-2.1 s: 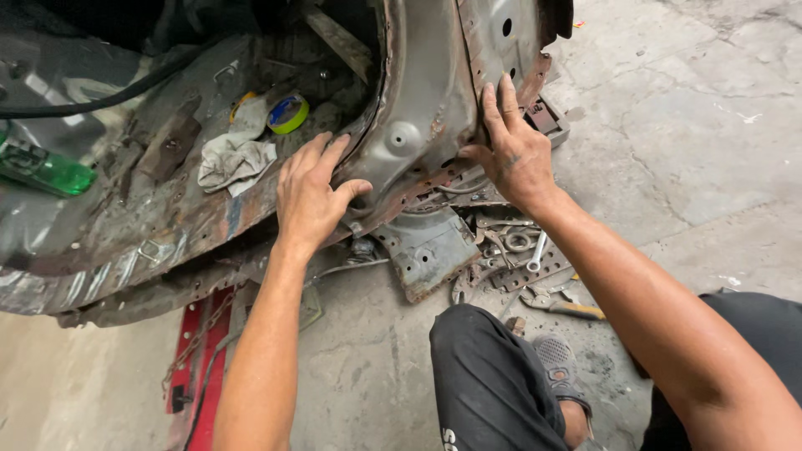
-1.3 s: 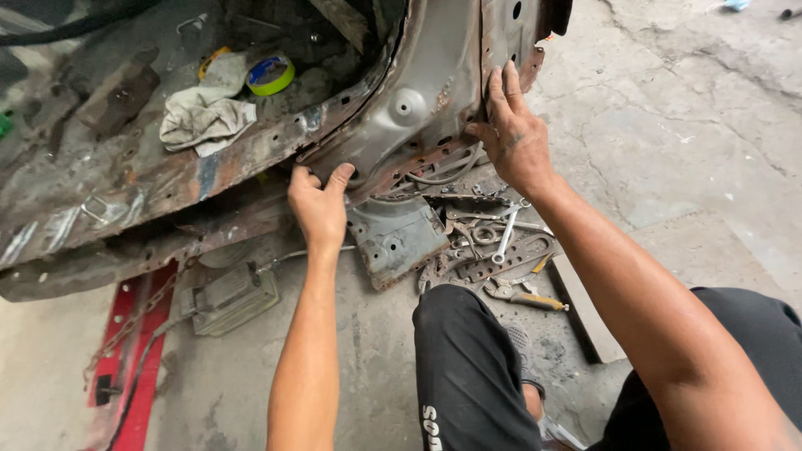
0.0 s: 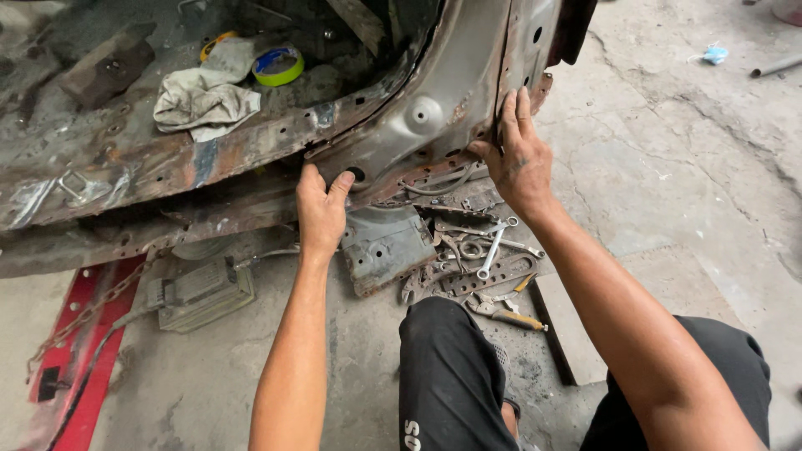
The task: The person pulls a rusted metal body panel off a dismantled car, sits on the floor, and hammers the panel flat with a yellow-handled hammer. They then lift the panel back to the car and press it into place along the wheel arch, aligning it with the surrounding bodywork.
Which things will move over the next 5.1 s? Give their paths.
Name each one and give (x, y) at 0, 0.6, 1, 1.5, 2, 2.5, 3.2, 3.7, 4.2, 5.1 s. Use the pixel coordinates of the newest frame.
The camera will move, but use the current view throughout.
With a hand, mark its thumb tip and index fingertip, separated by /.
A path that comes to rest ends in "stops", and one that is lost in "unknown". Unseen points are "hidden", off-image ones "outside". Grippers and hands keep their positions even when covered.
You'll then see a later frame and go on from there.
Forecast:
rusted grey metal body panel: (461, 90) (468, 97) (465, 101) (473, 101) (472, 107) (469, 107) (470, 98) stops
left hand: (351, 174)/(337, 160) (360, 173)/(349, 159) (355, 170)/(336, 180) (356, 183)/(341, 157) (357, 191)/(340, 170) (357, 188)/(334, 161) (383, 192)/(341, 157) stops
right hand: (472, 146)/(515, 94) (478, 151)/(520, 102) (479, 145)/(487, 96) (485, 148)/(496, 97) (485, 160)/(497, 108) (484, 160)/(499, 106) (484, 151)/(500, 98) stops

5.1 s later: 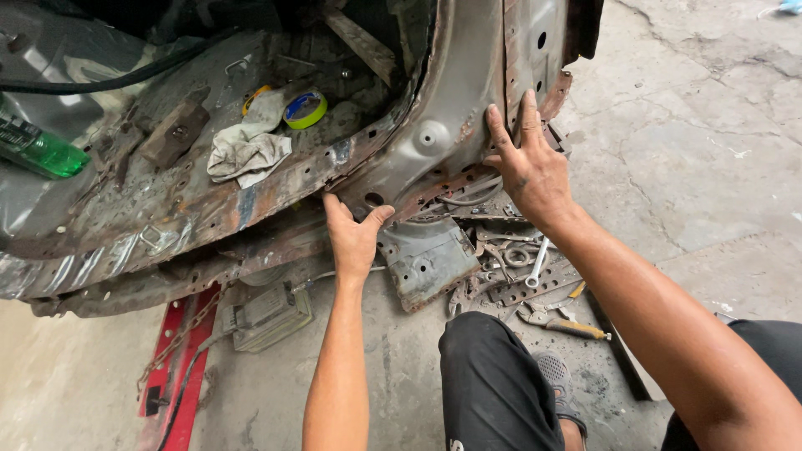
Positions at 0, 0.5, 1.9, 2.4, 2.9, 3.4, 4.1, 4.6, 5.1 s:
rusted grey metal body panel: (466, 110) (466, 108) (463, 111) (469, 92) (453, 115) (452, 114) (455, 111) (458, 111) (444, 134)
left hand: (393, 207)/(351, 175) (393, 206)/(353, 176) (363, 188)/(364, 187) (367, 188)/(365, 192) (372, 187)/(370, 196) (363, 188)/(364, 200) (374, 180)/(359, 171) (371, 182)/(361, 167) (382, 206)/(360, 202)
right hand: (489, 158)/(492, 107) (489, 156)/(491, 107) (457, 150)/(463, 88) (471, 154)/(468, 93) (468, 150)/(444, 103) (455, 160)/(438, 109) (459, 153)/(437, 107) (457, 157)/(439, 106) (455, 161)/(441, 109)

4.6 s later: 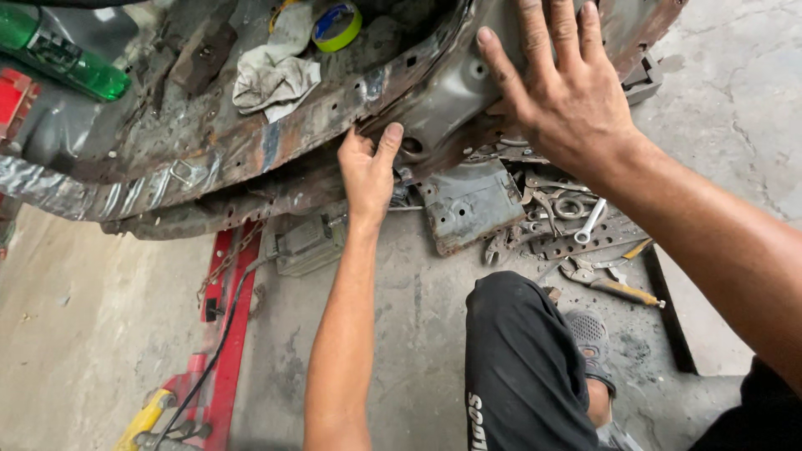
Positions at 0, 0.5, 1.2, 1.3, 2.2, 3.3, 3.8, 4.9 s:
rusted grey metal body panel: (511, 38) (490, 69) (519, 42) (519, 39) (525, 45) (530, 48) (527, 52) (766, 226)
left hand: (398, 128)/(389, 108) (411, 154)/(387, 148) (424, 160)/(395, 146) (429, 157)/(392, 134) (432, 158)/(388, 132) (430, 160)/(387, 140) (422, 160)/(388, 145) (565, 367)/(559, 315)
right hand: (503, 102)/(486, 32) (500, 105)/(488, 36) (500, 109)/(494, 38) (498, 111)/(492, 38) (544, 91)/(513, 55) (608, 95)/(583, 35) (601, 106)/(579, 47) (780, 296)/(779, 251)

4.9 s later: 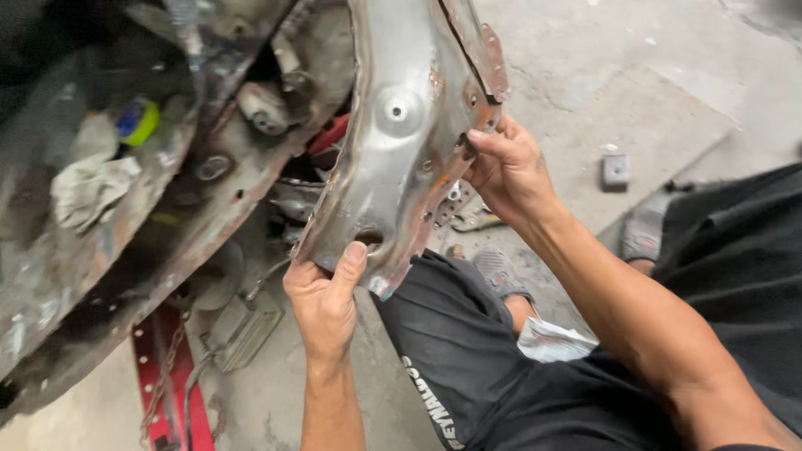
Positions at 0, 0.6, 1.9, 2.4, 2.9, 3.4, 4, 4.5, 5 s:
rusted grey metal body panel: (420, 94) (507, 157) (500, 187) (500, 189) (496, 184) (519, 136) (556, 92) (564, 107) (577, 116)
small rectangular steel block: (614, 172) (614, 172) (614, 172) (614, 172) (614, 172) (614, 172) (602, 156) (611, 192) (743, 180)
left hand: (359, 243)/(344, 214) (456, 251)/(457, 233) (474, 219)/(479, 207) (477, 223)/(477, 212) (480, 214)/(473, 207) (505, 163)/(496, 158) (553, 106)/(538, 108) (565, 120)/(551, 127) (592, 137)/(579, 140)
right hand: (475, 135)/(464, 109) (575, 171)/(567, 159) (566, 185)/(558, 170) (545, 205)/(544, 175) (549, 200)/(550, 173) outside (593, 145)/(612, 115) (607, 182)/(620, 159) (713, 161)/(731, 148)

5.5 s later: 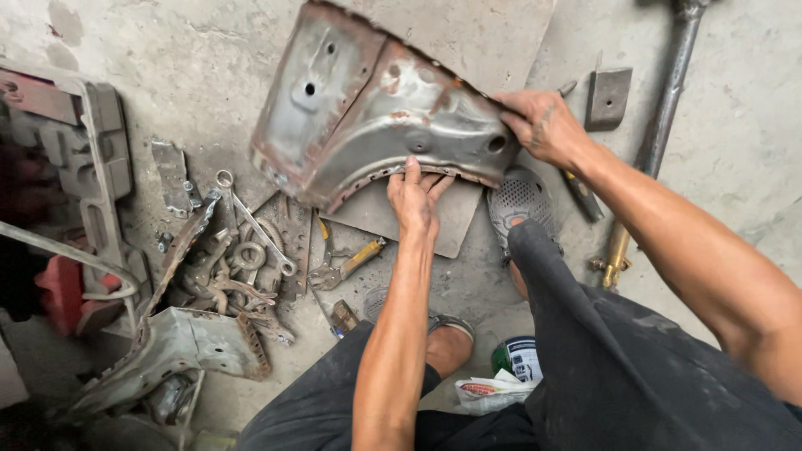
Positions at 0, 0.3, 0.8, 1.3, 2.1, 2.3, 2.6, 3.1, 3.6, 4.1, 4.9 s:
rusted grey metal body panel: (382, 115) (370, 124) (372, 122) (374, 118) (402, 121) (405, 122) (408, 119) (415, 119) (398, 151) (387, 247) (417, 318)
yellow-handled hammer: (576, 185) (576, 185) (559, 150) (568, 149) (476, 123) (474, 124) (467, 114) (621, 98) (632, 95) (637, 108) (679, 339)
small rectangular steel block: (609, 99) (609, 99) (609, 99) (609, 99) (609, 99) (609, 99) (609, 99) (609, 99) (609, 99) (617, 137) (652, 352)
left hand: (410, 158)/(419, 155) (402, 159)/(420, 159) (388, 194)/(370, 148) (362, 178)/(362, 133) (409, 178)/(402, 137) (411, 178)/(404, 139) (417, 171)/(406, 134) (421, 135)/(403, 85) (399, 103)/(379, 104) (337, 232)/(329, 248) (388, 328)/(371, 286)
right hand: (496, 111)/(481, 90) (480, 96)/(478, 70) (556, 175)/(567, 144) (572, 181)/(569, 171) (498, 166)/(494, 124) (502, 171)/(496, 126) (497, 154)/(483, 109) (596, 147)/(606, 121) (610, 123)/(642, 102) (602, 119)/(620, 110) outside

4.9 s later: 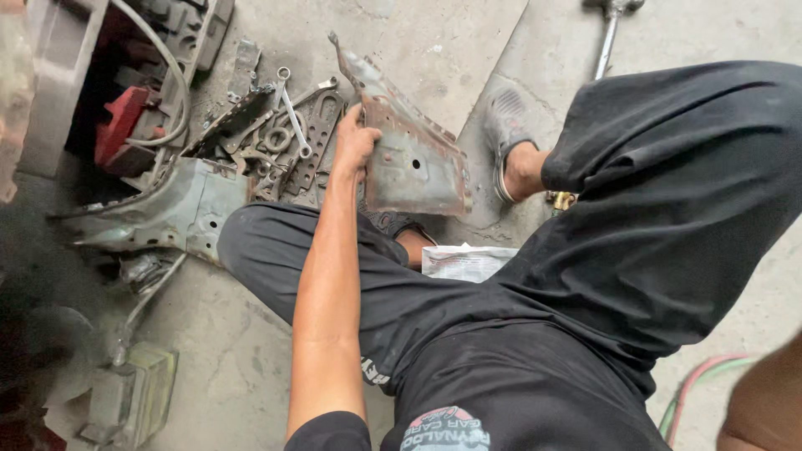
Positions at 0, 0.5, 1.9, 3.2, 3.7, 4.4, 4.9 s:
rusted grey metal body panel: (403, 138) (423, 159) (428, 123) (425, 163) stops
yellow-handled hammer: (578, 71) (582, 124) (450, 159) (509, 109) (546, 95) (458, 102) (441, 67)
small rectangular steel block: (570, 105) (577, 180) (401, 166) hidden hidden hidden hidden
left hand: (380, 130)/(376, 97) (407, 157)/(398, 129) (389, 156)/(395, 145) (387, 131)/(403, 124) (386, 130)/(406, 125) (378, 128)/(397, 123) (370, 122)/(388, 116)
right hand: (793, 133)/(742, 105) (594, 176)/(559, 154) (460, 187)/(459, 164) (506, 145)/(514, 112) (526, 118)/(545, 88) (464, 130)/(466, 99) (468, 91)/(465, 69)

